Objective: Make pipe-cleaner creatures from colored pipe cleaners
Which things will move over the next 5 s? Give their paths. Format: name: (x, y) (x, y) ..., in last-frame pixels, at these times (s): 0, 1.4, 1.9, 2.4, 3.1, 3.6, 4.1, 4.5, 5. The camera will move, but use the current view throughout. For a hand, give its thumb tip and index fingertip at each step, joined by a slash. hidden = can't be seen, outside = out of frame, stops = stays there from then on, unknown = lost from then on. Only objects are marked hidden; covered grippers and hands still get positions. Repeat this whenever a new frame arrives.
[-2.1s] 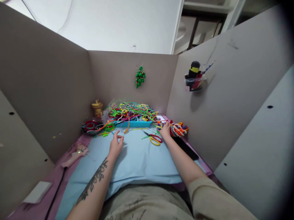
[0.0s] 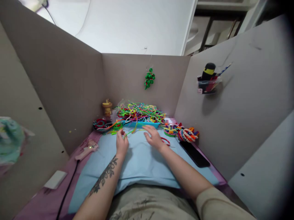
thin green pipe cleaner: (128, 133) (116, 141) (112, 142) hidden hidden hidden hidden hidden hidden
dark red pipe cleaner: hidden hidden hidden hidden hidden (124, 109) (134, 94) (125, 121) (127, 126)
dark red pipe cleaner: hidden hidden hidden hidden hidden hidden (136, 97) (130, 104) (132, 109)
left hand: (125, 135)/(123, 130) (132, 138)/(132, 138) (129, 136)/(130, 135) (135, 122)/(135, 117) (128, 123)/(127, 124) (130, 126)/(127, 126) (128, 124)/(126, 125) (121, 119)/(124, 120) (122, 121)/(121, 121)
right hand: (145, 134)/(142, 128) (157, 141)/(152, 137) (149, 137)/(145, 135) (130, 127)/(128, 121) (142, 107)/(140, 107) (129, 109)/(128, 110) (135, 89)/(135, 91) (126, 125)/(127, 127) (131, 131)/(129, 131)

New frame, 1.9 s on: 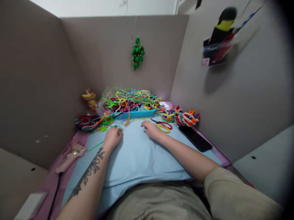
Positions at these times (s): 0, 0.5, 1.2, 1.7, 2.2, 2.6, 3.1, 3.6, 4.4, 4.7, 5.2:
dark red pipe cleaner: hidden hidden hidden (111, 100) (119, 79) (113, 112) (115, 116) (121, 115) (123, 116) (125, 122) (121, 108)
dark red pipe cleaner: hidden hidden hidden hidden (123, 83) (114, 92) (119, 100) (113, 107) (113, 107) (113, 107) (111, 116)
left hand: (122, 132)/(122, 130) (126, 115)/(125, 109) (118, 117)/(118, 118) (121, 120)/(118, 120) (118, 119)/(116, 119) (107, 114)/(113, 114) (109, 116)/(109, 115) (118, 120)/(117, 118) (112, 132)/(115, 128) (114, 133)/(112, 128) (113, 119)/(112, 122)
right hand: (145, 129)/(141, 127) (121, 122)/(117, 115) (132, 95)/(130, 95) (117, 99)/(116, 100) (120, 72)/(120, 75) (115, 120)/(117, 122) (123, 126)/(120, 126) (130, 124)/(129, 125) (146, 120)/(144, 122) (147, 124)/(145, 124) (116, 127)/(112, 119)

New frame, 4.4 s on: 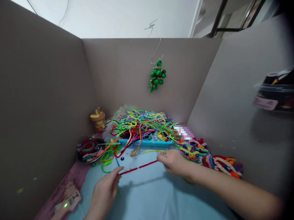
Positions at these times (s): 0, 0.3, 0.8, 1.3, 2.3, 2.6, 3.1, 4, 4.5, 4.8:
dark red pipe cleaner: (139, 167) (141, 176) outside stops
dark red pipe cleaner: (126, 147) (126, 147) (122, 158) (117, 170) (115, 181) stops
hot pink pipe cleaner: hidden hidden hidden hidden hidden hidden (151, 122) (186, 102) (153, 175) (144, 182)
left hand: (120, 177)/(124, 169) (122, 177)/(120, 165) (123, 159)/(121, 159) (93, 175)/(87, 178) (129, 184)/(130, 176) (131, 182)/(132, 177) (145, 159)/(146, 161) (145, 172)/(148, 174) (150, 184)/(152, 174) (137, 178)/(138, 175)
right hand: (166, 161)/(162, 162) (164, 165)/(162, 163) (125, 170)/(121, 156) (144, 166)/(144, 167) (151, 127)/(151, 129) (159, 115)/(154, 119) (156, 124)/(152, 124) (187, 104)/(183, 103) (160, 177)/(153, 172) (153, 187)/(149, 186)

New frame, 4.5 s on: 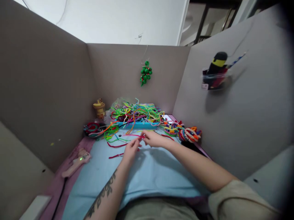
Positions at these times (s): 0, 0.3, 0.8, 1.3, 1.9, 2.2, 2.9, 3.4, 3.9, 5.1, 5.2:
hot pink pipe cleaner: (141, 137) (135, 142) (139, 140) (138, 143) (139, 149) (141, 150) (142, 153) (139, 151) (142, 153) stops
left hand: (139, 140)/(141, 138) (130, 138)/(131, 139) (128, 138)/(128, 138) (129, 138)/(129, 139) (136, 143)/(135, 137) (139, 145)/(139, 142) (140, 146)/(141, 144) (139, 144)/(140, 141) (140, 147)/(143, 142) (139, 146)/(138, 149) (139, 146)/(138, 149)
right hand: (146, 138)/(141, 136) (141, 144)/(139, 145) (147, 137)/(145, 135) (152, 136)/(150, 135) (145, 142)/(142, 139) (145, 144)/(141, 142) (145, 144)/(142, 142) (144, 144)/(142, 143) (143, 145)/(140, 145) (143, 144)/(142, 145) (143, 144)/(142, 145)

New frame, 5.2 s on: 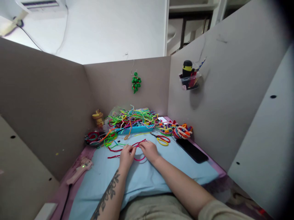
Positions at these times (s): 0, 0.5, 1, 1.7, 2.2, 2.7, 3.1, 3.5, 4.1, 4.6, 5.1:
hot pink pipe cleaner: (139, 155) (139, 155) (138, 161) (138, 160) (138, 161) (138, 159) (139, 158) (137, 157) (140, 157) (142, 157) (142, 158)

